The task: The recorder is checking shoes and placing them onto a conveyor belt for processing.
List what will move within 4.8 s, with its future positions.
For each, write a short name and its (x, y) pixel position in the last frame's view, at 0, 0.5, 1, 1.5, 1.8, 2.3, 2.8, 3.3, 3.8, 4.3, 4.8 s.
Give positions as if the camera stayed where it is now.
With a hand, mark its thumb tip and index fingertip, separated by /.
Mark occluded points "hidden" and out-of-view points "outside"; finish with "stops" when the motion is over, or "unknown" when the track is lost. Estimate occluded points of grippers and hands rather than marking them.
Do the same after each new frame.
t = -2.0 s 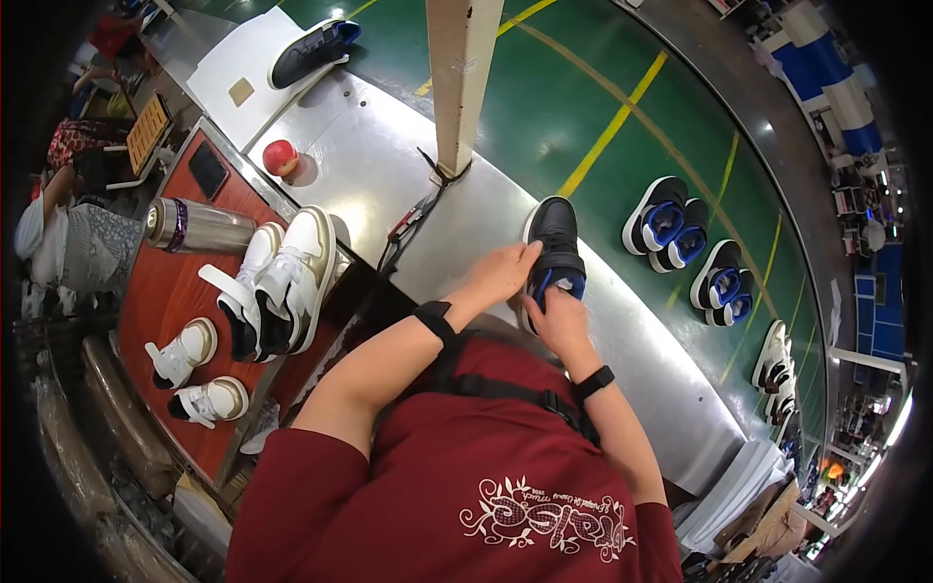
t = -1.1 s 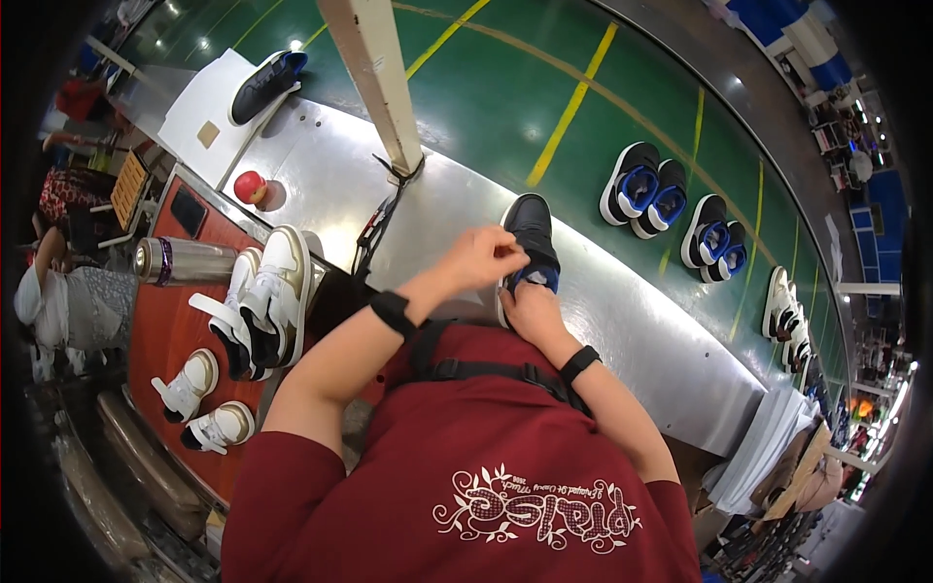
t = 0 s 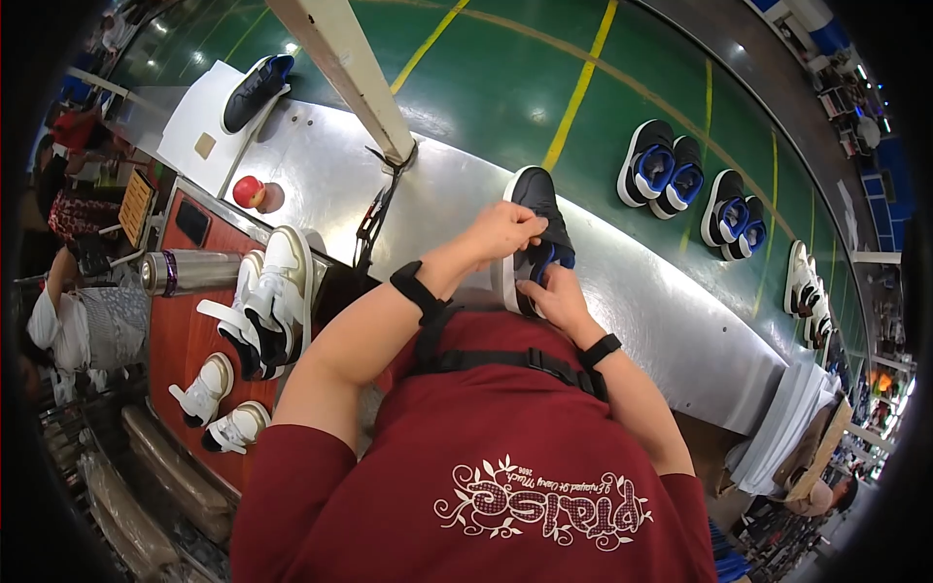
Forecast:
black sneaker with blue lining: (538, 233) (534, 236) (527, 232) (531, 236) (533, 234) (514, 221) (513, 230) (510, 216) stops
black sneaker with blue lining: (257, 93) (257, 93) (257, 93) (257, 93) (257, 93) (257, 93) (256, 113) (269, 81) (275, 160) (506, 252) (608, 266)
left hand: (545, 219)/(533, 239) (532, 235)/(525, 257) (529, 254)/(514, 270) (529, 253)/(509, 266) (537, 260)/(510, 268) (280, 111)/(277, 113) (245, 136)/(221, 142) (259, 98)/(255, 115) (219, 193)/(228, 188) (418, 181)/(430, 171) (595, 292)/(610, 275)
right hand: (521, 285)/(540, 290) (519, 289)/(536, 295) (519, 291)/(533, 295) (522, 287)/(539, 293) (526, 287)/(541, 290) (500, 272)/(524, 276) (498, 279)/(519, 294) (491, 262)/(509, 278) (502, 253)/(506, 247) (568, 297)/(569, 236) (592, 299)/(612, 278)

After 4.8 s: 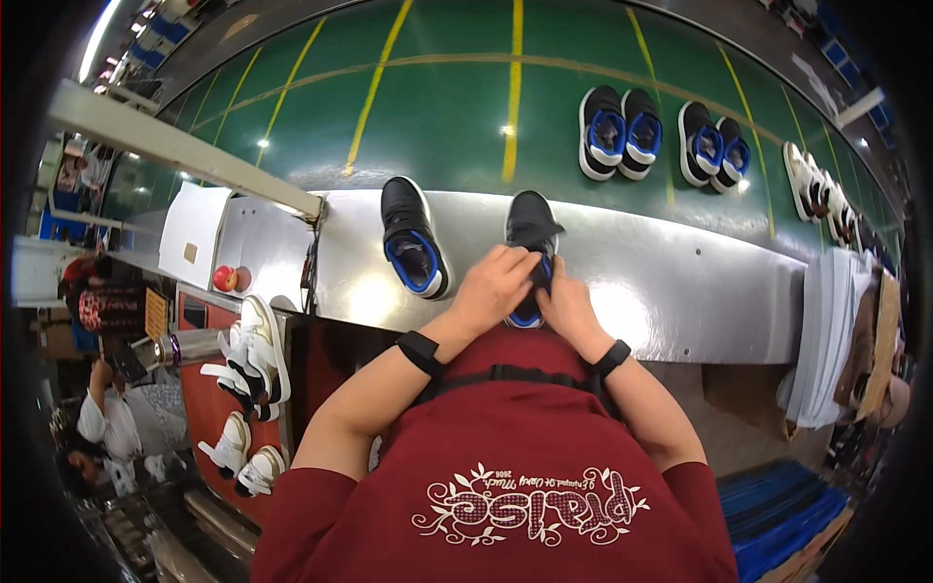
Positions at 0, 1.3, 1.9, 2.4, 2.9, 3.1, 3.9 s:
black sneaker with blue lining: (413, 238) (413, 238) (413, 238) (413, 238) (460, 247) (483, 252) (483, 101)
black sneaker with blue lining: (531, 248) (517, 262) (514, 264) (533, 261) (549, 256) (543, 251) (517, 101)
left hand: (530, 280)/(537, 257) (521, 291)/(535, 278) (516, 285)/(532, 271) (478, 295)/(479, 271) (485, 306)/(493, 272) (510, 321)/(521, 292) (473, 223)/(470, 204)
right hand: (545, 289)/(565, 259) (554, 269)/(553, 293) (539, 283)/(551, 309) (543, 291)/(556, 287) (548, 282)/(567, 278) (537, 282)/(559, 278) (540, 295)/(545, 294)

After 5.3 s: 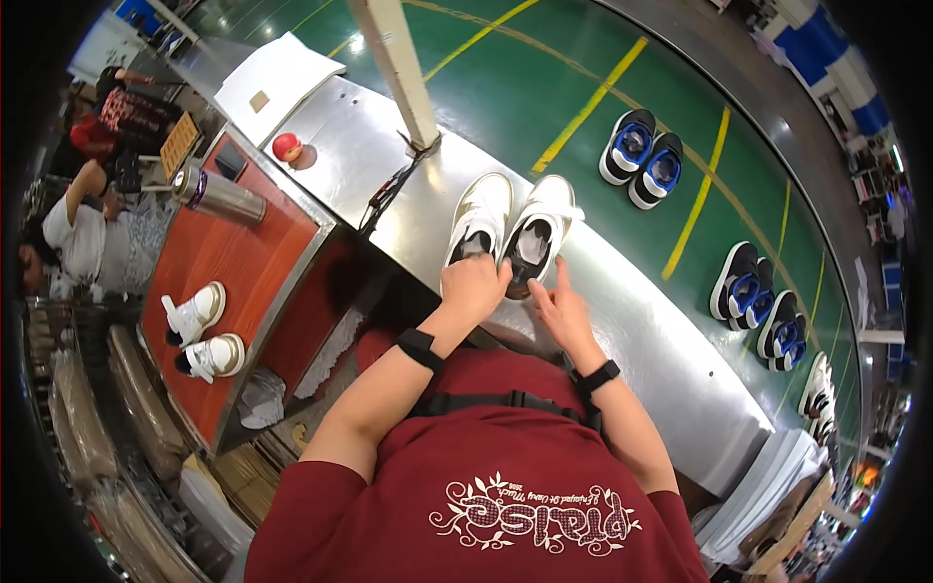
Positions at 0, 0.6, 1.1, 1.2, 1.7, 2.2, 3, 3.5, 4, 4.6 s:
white sneaker with strap: (538, 233) (553, 252) (549, 254) (549, 253) (551, 251) (545, 255) (537, 257) (544, 252) (535, 255) (553, 265)
left hand: (500, 268)/(481, 273) (551, 282)/(565, 268) (532, 296)/(551, 276) (532, 297)/(551, 279) (535, 293)/(549, 279) (524, 288)/(541, 276) (523, 284)/(537, 276) (530, 277)/(553, 274) (510, 242)/(522, 226) (538, 248)/(542, 237)
right hand: (533, 284)/(559, 261) (550, 306)/(573, 274) (547, 305)/(567, 273) (545, 304)/(565, 271) (565, 225)/(555, 252) (566, 271)/(554, 291) (547, 279)/(538, 298) (557, 280)/(540, 301) (540, 293)/(559, 274) (557, 297)/(573, 280)

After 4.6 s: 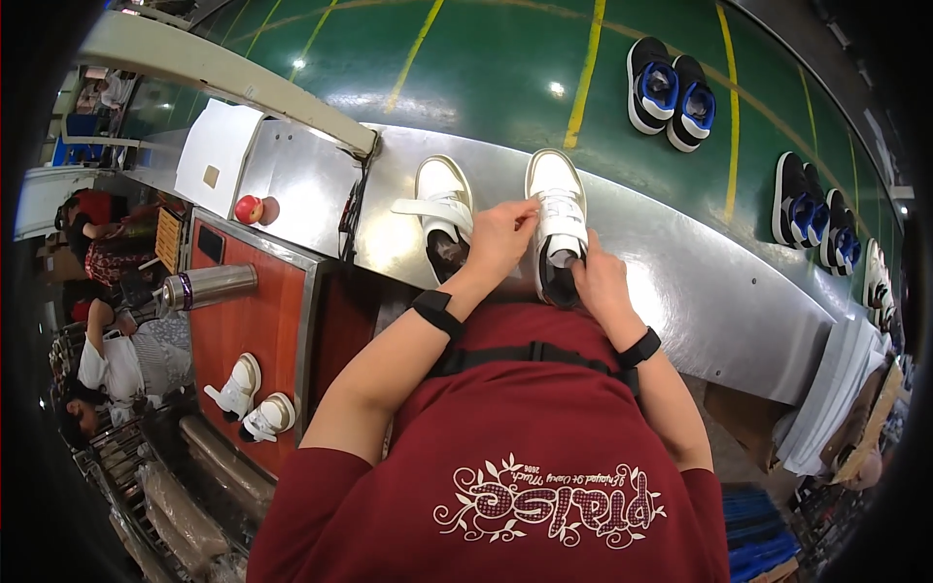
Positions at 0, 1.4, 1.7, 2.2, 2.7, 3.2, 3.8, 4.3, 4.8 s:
white sneaker with strap: (558, 226) (550, 220) (553, 222) (585, 208) (564, 212) stops
white sneaker with strap: (445, 216) (445, 216) (445, 216) (440, 224) (453, 225) (455, 217) (441, 242) (453, 225) (454, 226)
left hand: (533, 214)/(534, 200) (516, 200)/(521, 167) (519, 248)/(534, 220) (453, 242)/(437, 209) (476, 260)/(476, 240) (492, 263)/(486, 249) (432, 235)/(415, 228) (435, 198)/(434, 217) (445, 226)/(449, 245)
right hand: (574, 260)/(587, 234) (573, 256)/(582, 243) (575, 258)/(586, 237) (566, 232)/(576, 195) (505, 253)/(491, 215) (508, 256)/(488, 211) (497, 269)/(499, 257) (461, 283)/(481, 273) (478, 281)/(499, 276)

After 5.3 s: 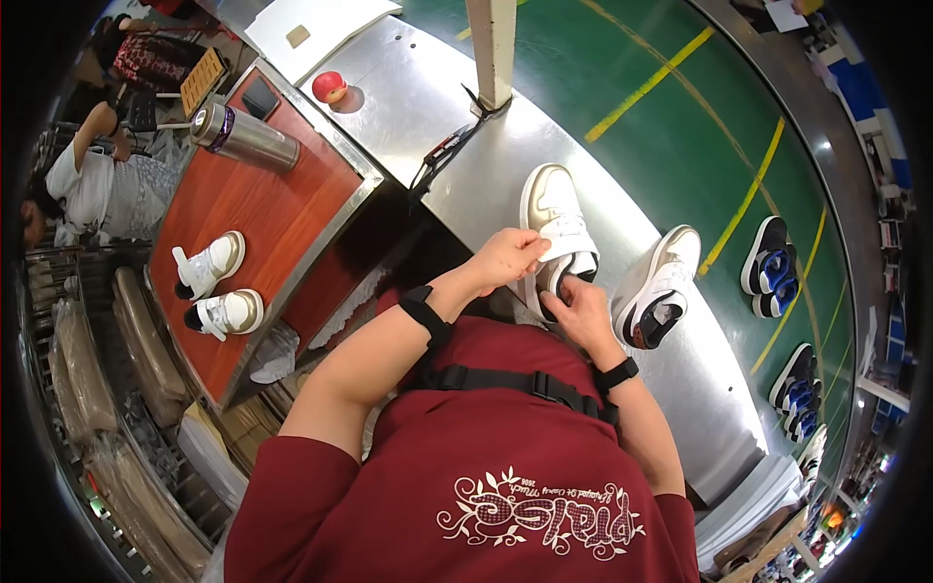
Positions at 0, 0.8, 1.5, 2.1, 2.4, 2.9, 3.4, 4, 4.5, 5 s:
white sneaker with strap: (557, 236) (552, 235) (542, 235) (543, 235) (541, 233) (543, 229) (540, 226) (541, 225) (537, 225) (578, 246)
left hand: (550, 243)/(543, 263) (546, 248)/(535, 248) (554, 215)/(556, 211) (558, 215)/(557, 213) (551, 219)/(555, 213) (526, 215)/(548, 206) (516, 269)/(515, 241) (529, 271)/(518, 228) (521, 257)/(517, 241) (544, 249)/(534, 246)
right hand: (546, 296)/(565, 302) (536, 293)/(551, 293) (519, 289)/(530, 286) (521, 286)/(532, 284) (520, 286)/(530, 284) (520, 285)/(532, 282) (518, 285)/(528, 277) (548, 261)/(573, 236) (541, 247)/(559, 232) (649, 300)/(679, 280)

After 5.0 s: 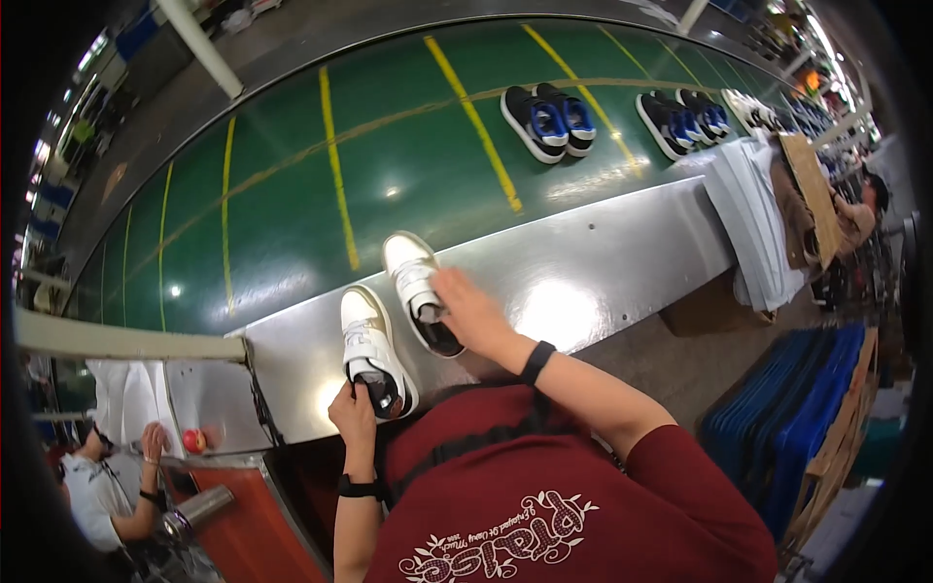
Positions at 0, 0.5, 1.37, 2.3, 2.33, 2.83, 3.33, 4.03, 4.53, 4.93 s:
white sneaker with strap: (423, 291) (423, 282) (431, 236) (428, 127) stops
white sneaker with strap: (375, 351) (392, 320) (385, 252) (396, 153) stops
left hand: (361, 384)/(360, 387) (400, 366)/(380, 345) (445, 296)/(419, 285) (301, 393)/(276, 384) (302, 395)/(278, 385) (304, 394)/(281, 387) (300, 396)/(280, 388) (284, 383)/(274, 382) (283, 384)/(273, 384) (282, 384)/(267, 380)
right hand: (445, 313)/(435, 278) (446, 321)/(443, 291) (523, 292)/(524, 267) (534, 289)/(537, 265) (546, 286)/(552, 262) (589, 284)/(613, 282) (585, 285)/(610, 283) (579, 286)/(603, 285) (574, 287)/(599, 286) (569, 288)/(595, 287)

